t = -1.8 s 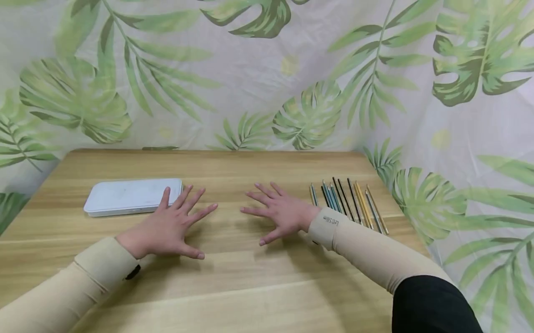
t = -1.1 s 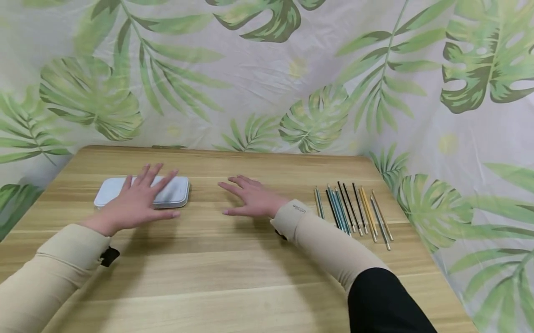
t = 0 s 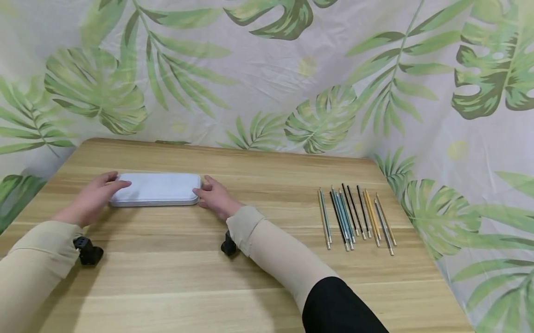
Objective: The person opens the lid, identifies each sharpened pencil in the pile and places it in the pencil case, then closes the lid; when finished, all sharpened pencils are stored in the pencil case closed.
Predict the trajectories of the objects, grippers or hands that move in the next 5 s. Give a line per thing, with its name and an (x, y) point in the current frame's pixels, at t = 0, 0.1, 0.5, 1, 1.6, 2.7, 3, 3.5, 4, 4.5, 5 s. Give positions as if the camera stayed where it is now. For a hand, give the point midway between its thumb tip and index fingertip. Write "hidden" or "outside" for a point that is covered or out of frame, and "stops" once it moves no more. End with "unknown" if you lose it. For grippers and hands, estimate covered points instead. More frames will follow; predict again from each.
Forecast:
pale blue pencil case: (155, 190) (164, 191) (195, 199) (221, 216) (235, 220) (248, 219) (252, 217) (252, 215) (255, 217) (255, 217) (253, 211)
left hand: (116, 176) (125, 179) (162, 198) (185, 216) (206, 219) (209, 217) (211, 227) (215, 222) (219, 221) (218, 221) (217, 217)
right hand: (189, 184) (193, 185) (220, 200) (246, 219) (247, 220) (247, 190) (249, 181) (248, 180) (251, 180) (282, 180) (351, 183)

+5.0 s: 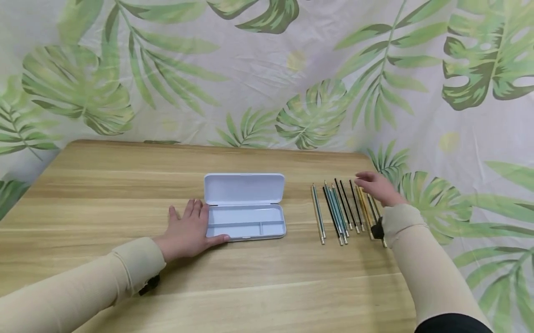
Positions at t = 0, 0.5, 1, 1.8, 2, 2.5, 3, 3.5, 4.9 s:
yellow pencil: (378, 212) (378, 212) (380, 214) (378, 193) (341, 174) (265, 191) (241, 206) hidden hidden
right hand: (344, 178) (373, 204) (370, 210) (359, 186) (330, 174) (253, 192) (235, 207) (237, 205) (364, 209)

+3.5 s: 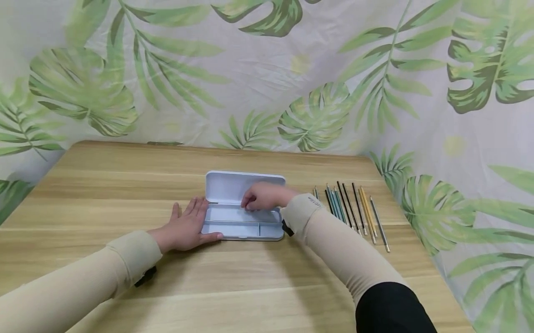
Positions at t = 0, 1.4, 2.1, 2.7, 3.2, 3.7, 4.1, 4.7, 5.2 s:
grey-green pencil: (380, 223) (380, 223) (373, 223) (377, 201) (322, 179) (261, 195) (246, 204) (246, 216) (244, 220)
right hand: (238, 207) (367, 213) (360, 216) (360, 190) (306, 166) (245, 193) (230, 203) (233, 209) (279, 195)

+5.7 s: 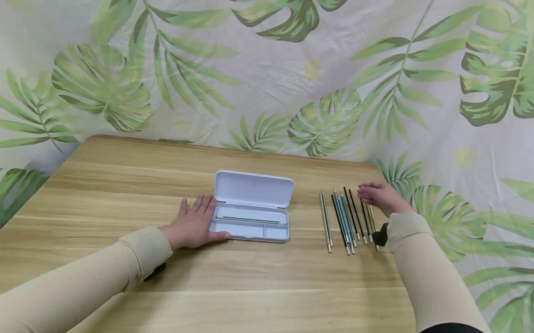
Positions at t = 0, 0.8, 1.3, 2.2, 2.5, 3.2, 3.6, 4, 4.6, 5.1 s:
orange-yellow pencil: (372, 218) (372, 218) (373, 219) (344, 184) (315, 178) (265, 191) (256, 199) (255, 208) (252, 213) (252, 213)
right hand: (347, 188) (360, 207) (358, 214) (327, 174) (299, 169) (252, 189) (242, 199) (241, 207) (252, 204) (310, 197)

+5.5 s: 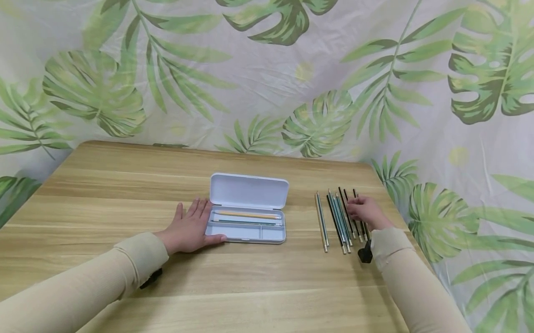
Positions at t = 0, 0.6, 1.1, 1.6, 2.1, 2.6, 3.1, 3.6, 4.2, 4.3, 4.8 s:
teal pencil: (344, 219) (339, 218) (336, 218) (337, 215) (315, 189) (274, 189) (257, 197) (252, 206) (246, 219) stops
right hand: (335, 204) (324, 209) (321, 211) (327, 207) (299, 177) (258, 182) (241, 193) (235, 203) (234, 209) (238, 205) (301, 165)

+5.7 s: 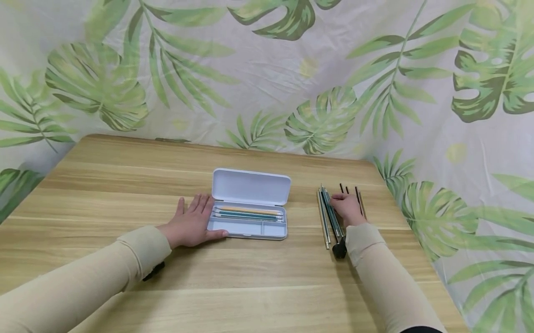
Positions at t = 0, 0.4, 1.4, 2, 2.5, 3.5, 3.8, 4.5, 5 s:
teal pencil: (335, 214) (332, 209) (296, 186) (268, 191) (260, 196) (249, 214) stops
right hand: (320, 198) (317, 201) (278, 165) (249, 180) (241, 189) (248, 192) (272, 175) (320, 192) (317, 198)

